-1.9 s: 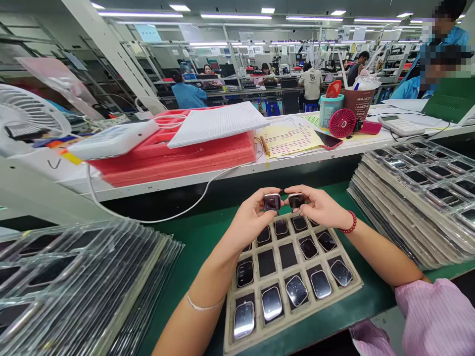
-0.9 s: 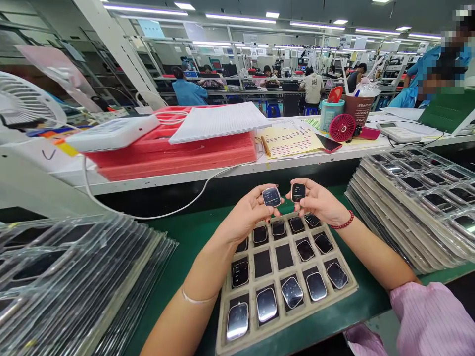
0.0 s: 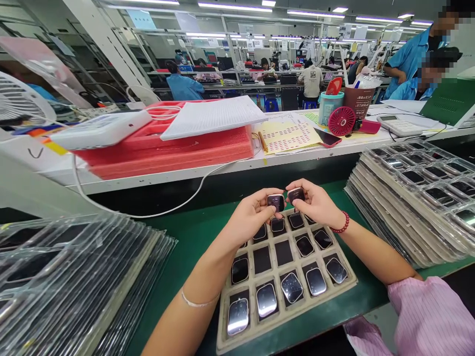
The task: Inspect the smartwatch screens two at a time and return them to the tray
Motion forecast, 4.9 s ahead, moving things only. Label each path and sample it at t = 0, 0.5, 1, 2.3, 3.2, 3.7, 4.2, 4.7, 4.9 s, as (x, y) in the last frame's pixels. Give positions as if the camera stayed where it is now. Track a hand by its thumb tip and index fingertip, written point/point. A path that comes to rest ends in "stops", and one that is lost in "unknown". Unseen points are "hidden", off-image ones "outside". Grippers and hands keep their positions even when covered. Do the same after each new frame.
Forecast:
pink-cased smartwatch: (275, 203) (276, 202) (276, 201) (275, 202) (274, 200) (242, 209) (261, 355) (244, 250) (266, 194)
pink-cased smartwatch: (296, 196) (296, 196) (296, 194) (295, 197) (297, 196) (298, 185) (296, 190) (294, 216) (324, 264)
left hand: (281, 209)/(284, 193) (280, 212)/(283, 193) (278, 213)/(284, 194) (277, 214)/(284, 193) (281, 215)/(281, 186) (225, 224)/(274, 206) unknown
right hand: (294, 203)/(286, 191) (295, 204)/(287, 191) (294, 202)/(287, 192) (296, 208)/(285, 193) (293, 205)/(288, 193) (304, 179)/(291, 175) (301, 188)/(291, 179) (308, 218)/(288, 208) (362, 292)/(292, 256)

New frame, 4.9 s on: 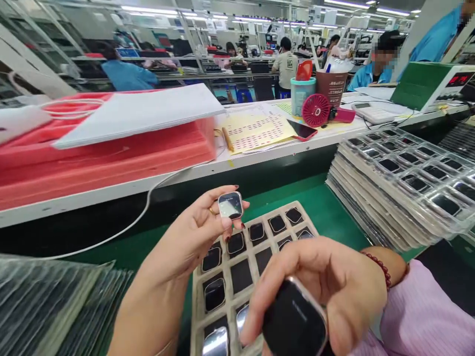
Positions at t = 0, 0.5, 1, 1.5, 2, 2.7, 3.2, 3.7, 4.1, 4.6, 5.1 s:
pink-cased smartwatch: (230, 206) (238, 205) (242, 214) (226, 223) (203, 235) (237, 213) (238, 211) (240, 217) (240, 218) (243, 218) (239, 206)
pink-cased smartwatch: (295, 320) (277, 265) (273, 201) (279, 201) (288, 201) (269, 200) (269, 201) (264, 207) (264, 210) (265, 211) (266, 199)
left hand: (240, 221)/(238, 189) (250, 214)/(246, 193) (251, 214)/(253, 200) unknown

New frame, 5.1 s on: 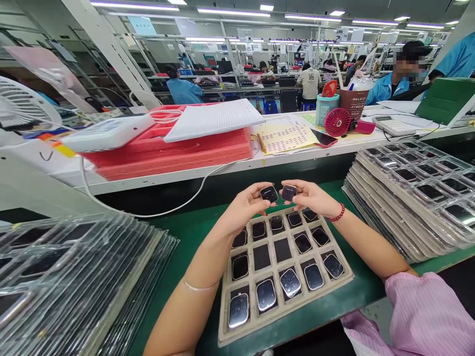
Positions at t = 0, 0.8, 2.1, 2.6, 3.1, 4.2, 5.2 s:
pink-cased smartwatch: (269, 194) (261, 258) stops
pink-cased smartwatch: (289, 193) (283, 250) stops
pink-cased smartwatch: (302, 243) (302, 243) (273, 205) (269, 198) (271, 201) (271, 209) (271, 214)
pink-cased smartwatch: (320, 236) hidden (289, 202) (284, 196) (284, 198) (292, 203) (291, 208)
left hand: (276, 202)/(275, 187) (265, 250)/(264, 242) (278, 207)/(279, 198) (270, 198)/(269, 187) (273, 202)/(274, 192) (279, 214)/(277, 200) (280, 212)/(278, 206)
right hand: (290, 202)/(279, 185) (283, 238)/(283, 238) (284, 200)/(283, 197) (286, 196)/(279, 187) (286, 198)/(279, 190) (290, 212)/(282, 195) (288, 213)/(281, 204)

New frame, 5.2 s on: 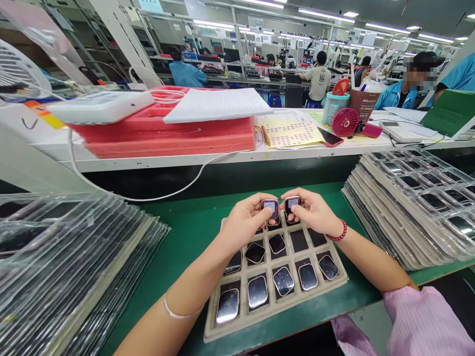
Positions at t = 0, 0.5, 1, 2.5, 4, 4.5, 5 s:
pink-cased smartwatch: (270, 209) (272, 208) (271, 204) (265, 198) (260, 201) (257, 197) (258, 197)
pink-cased smartwatch: (292, 205) (295, 203) (296, 201) (289, 194) (284, 197) stops
left hand: (280, 208)/(278, 201) (279, 204)/(280, 200) (274, 209)/(278, 196) (273, 205)/(274, 189) (267, 198)/(268, 193) (268, 201)/(266, 189) (268, 201)/(268, 186)
right hand: (289, 209)/(282, 199) (290, 198)/(284, 197) (292, 205)/(286, 196) (286, 199)/(279, 188) (281, 199)/(273, 194) (281, 203)/(270, 187) (282, 203)/(270, 187)

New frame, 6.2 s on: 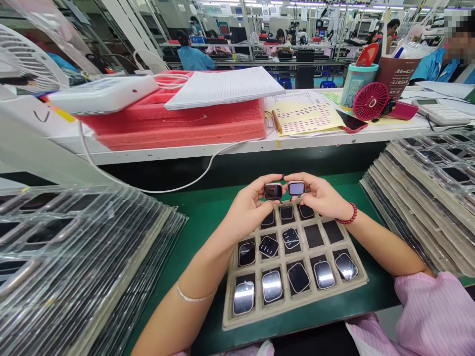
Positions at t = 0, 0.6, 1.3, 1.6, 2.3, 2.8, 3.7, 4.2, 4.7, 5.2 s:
pink-cased smartwatch: (296, 188) (299, 192) (298, 189) (297, 188) (296, 189) (306, 189) (307, 191) (307, 195) (306, 193) (304, 192)
left hand: (276, 204)/(282, 177) (280, 204)/(280, 174) (283, 199)/(280, 177) (284, 200)/(280, 176) (285, 205)/(283, 178) (289, 196)/(285, 192) (286, 202)/(286, 184) (285, 197)/(284, 192) (286, 203)/(284, 190) (283, 207)/(283, 183)
right hand: (302, 201)/(283, 183) (302, 200)/(285, 180) (298, 197)/(286, 181) (297, 199)/(285, 182) (300, 203)/(285, 181) (302, 194)/(292, 183) (302, 201)/(294, 187) (301, 203)/(295, 194) (302, 202)/(294, 191) (304, 205)/(292, 185)

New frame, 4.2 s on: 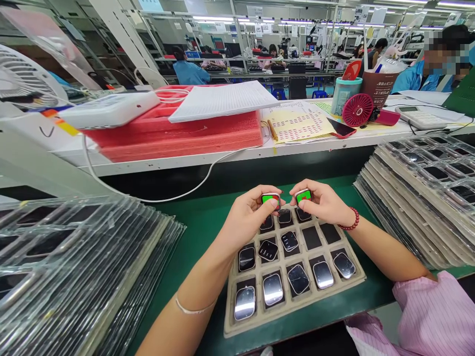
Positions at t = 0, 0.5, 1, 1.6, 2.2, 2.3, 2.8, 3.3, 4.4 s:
pink-cased smartwatch: (270, 201) (271, 200) (271, 197) (270, 197) (271, 197) (271, 197) (264, 183) (274, 192) (279, 200)
pink-cased smartwatch: (303, 197) (302, 195) (300, 194) (299, 194) (299, 194) (299, 195) (304, 178) (300, 186) (303, 192)
left hand: (283, 199)/(281, 195) (284, 205)/(281, 193) (281, 209)/(280, 187) (281, 206)/(280, 190) (281, 207)/(280, 189) (281, 208)/(280, 190) (255, 173)/(279, 185) (287, 208)/(279, 182) (283, 209)/(286, 190)
right hand: (298, 204)/(292, 197) (299, 204)/(291, 194) (301, 207)/(289, 188) (302, 206)/(286, 187) (303, 206)/(286, 187) (302, 206)/(286, 188) (310, 168)/(290, 186) (298, 202)/(293, 177) (301, 203)/(293, 188)

